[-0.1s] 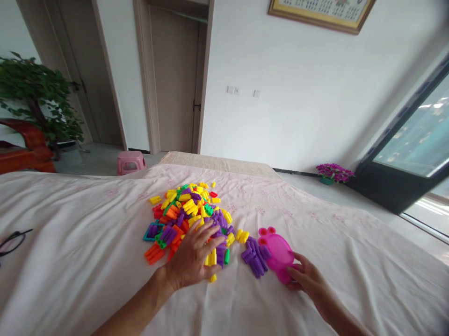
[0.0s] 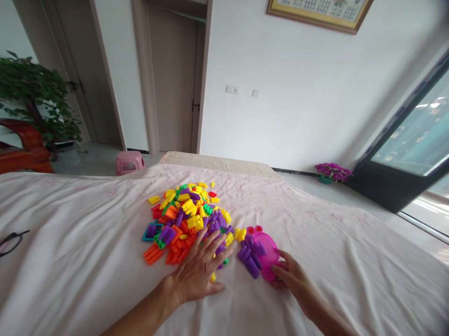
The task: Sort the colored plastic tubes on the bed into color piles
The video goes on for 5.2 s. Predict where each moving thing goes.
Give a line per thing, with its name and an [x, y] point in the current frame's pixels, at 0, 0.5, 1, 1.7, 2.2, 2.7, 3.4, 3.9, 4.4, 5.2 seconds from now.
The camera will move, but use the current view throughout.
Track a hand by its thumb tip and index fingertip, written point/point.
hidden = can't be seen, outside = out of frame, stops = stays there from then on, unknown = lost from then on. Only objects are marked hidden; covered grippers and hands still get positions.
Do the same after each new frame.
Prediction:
pink crab-shaped plastic toy plate: [265, 253] [229, 236] [210, 197] [235, 208] [222, 221] [215, 210] [225, 182] [220, 179] [200, 185] [239, 198]
left hand: [224, 283]/[233, 247] [219, 242]/[227, 228] [198, 213]/[200, 201] [173, 244]/[168, 211] [179, 240]/[184, 217] [194, 210]/[198, 200] [175, 195]/[180, 184] [162, 185]/[158, 183] [172, 183]/[175, 187] [200, 240]/[204, 222]
right hand: [271, 263]/[271, 251] [226, 242]/[228, 235] [215, 208]/[213, 196] [238, 215]/[240, 206] [216, 223]/[216, 217] [215, 210]/[214, 203] [234, 190]/[233, 181] [228, 184]/[226, 179] [211, 187]/[206, 186] [245, 209]/[243, 205]

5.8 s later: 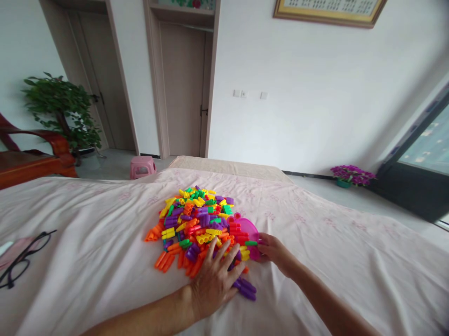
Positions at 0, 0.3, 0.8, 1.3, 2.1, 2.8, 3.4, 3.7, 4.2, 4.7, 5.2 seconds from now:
pink crab-shaped plastic toy plate: [248, 235] [246, 235] [227, 203] [244, 205] [243, 213] [246, 213] [246, 213] [246, 213] [241, 212] [238, 211] [245, 206]
left hand: [239, 291]/[247, 264] [243, 266]/[247, 246] [218, 212]/[216, 205] [209, 206]/[208, 201] [213, 207]/[213, 209] [206, 205]/[205, 202] [205, 201]/[204, 195] [241, 260]/[241, 252] [237, 259]/[240, 252] [207, 217]/[208, 210] [197, 222]/[200, 206]
right hand: [253, 245]/[250, 240] [253, 246]/[249, 241] [238, 217]/[234, 215] [248, 215]/[246, 210] [240, 217]/[244, 202] [236, 213]/[234, 214] [233, 214]/[234, 206] [252, 216]/[254, 206] [248, 219]/[250, 210] [245, 217]/[246, 210] [251, 215]/[252, 206]

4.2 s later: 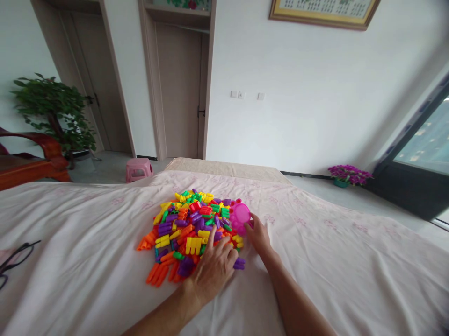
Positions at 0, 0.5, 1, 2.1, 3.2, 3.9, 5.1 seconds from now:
pink crab-shaped plastic toy plate: [240, 217] [237, 216] [244, 211] [235, 237] [242, 207] [214, 208] [239, 209]
pile of colored plastic tubes: [192, 233] [195, 236] [193, 239] [191, 235] [185, 236] [177, 232] [156, 243]
left hand: [236, 268]/[239, 260] [204, 223]/[205, 216] [193, 228]/[197, 211] [233, 255]/[230, 234] outside/[261, 299] [204, 249]/[217, 248] [214, 324]/[225, 290]
right hand: [247, 223]/[249, 213] [244, 222]/[245, 214] [250, 219]/[251, 209] [240, 253]/[237, 251] [250, 213]/[249, 210] [223, 211]/[224, 214] [249, 217]/[249, 219]

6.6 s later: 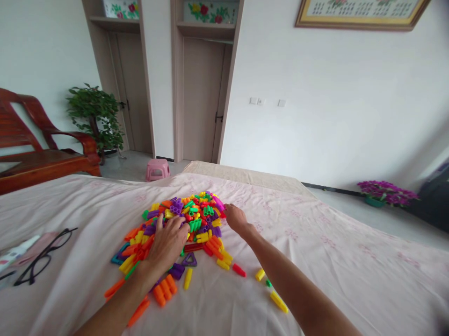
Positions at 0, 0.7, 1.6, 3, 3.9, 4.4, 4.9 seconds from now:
pink crab-shaped plastic toy plate: [219, 204] [276, 235] [240, 213] [207, 212] [154, 200] [165, 204] [178, 208]
pile of colored plastic tubes: [174, 239] [170, 248] [169, 242] [162, 249] [162, 249] [174, 252] [187, 255]
left hand: [185, 230]/[189, 232] [265, 313]/[273, 298] [207, 243]/[204, 240] [197, 223]/[201, 215] [149, 205]/[149, 208] unknown
right hand: [227, 211]/[225, 212] [288, 247]/[284, 249] [250, 221]/[246, 222] [219, 219]/[217, 221] [257, 235]/[251, 232] stops

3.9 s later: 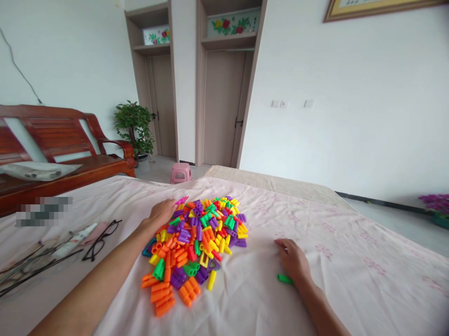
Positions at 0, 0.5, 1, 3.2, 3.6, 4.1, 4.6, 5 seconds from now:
pink crab-shaped plastic toy plate: [180, 202] [190, 206] [202, 211] hidden [241, 209] [254, 230] [276, 216] [261, 219]
pile of colored plastic tubes: [195, 243] [204, 248] [214, 254] hidden [223, 250] [225, 262] [216, 259] [224, 255]
right hand: [282, 247]/[274, 242] [281, 248]/[273, 243] [282, 250]/[272, 244] [281, 248]/[273, 244] [282, 246]/[273, 242] [258, 240]/[254, 227] [284, 224]/[281, 221] [270, 227]/[266, 224]

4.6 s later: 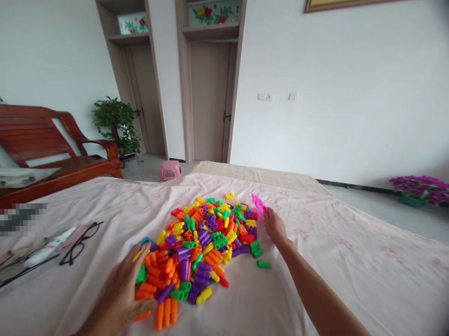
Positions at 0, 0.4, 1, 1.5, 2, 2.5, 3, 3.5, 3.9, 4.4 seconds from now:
pink crab-shaped plastic toy plate: [259, 205] [245, 209] [242, 207] [243, 208] [243, 208] [233, 209] [242, 210] [241, 209] [238, 205] hidden
pile of colored plastic tubes: [198, 249] [205, 245] [213, 237] [210, 230] [209, 229] [210, 232] [209, 231] [206, 226] stops
left hand: [157, 292]/[147, 245] [187, 285]/[181, 242] [216, 225]/[216, 208] [241, 303]/[252, 272] [226, 245]/[227, 239] [184, 216]/[184, 203] [197, 268]/[192, 233] [221, 257]/[229, 236] [220, 220]/[226, 214] [262, 301]/[262, 290]
right hand: [265, 212]/[263, 210] [252, 215]/[250, 213] [250, 218]/[246, 214] [251, 219]/[246, 215] [250, 218]/[246, 216] [245, 221]/[241, 215] [249, 219]/[246, 216] [249, 218]/[244, 218] [246, 218]/[240, 213] unknown

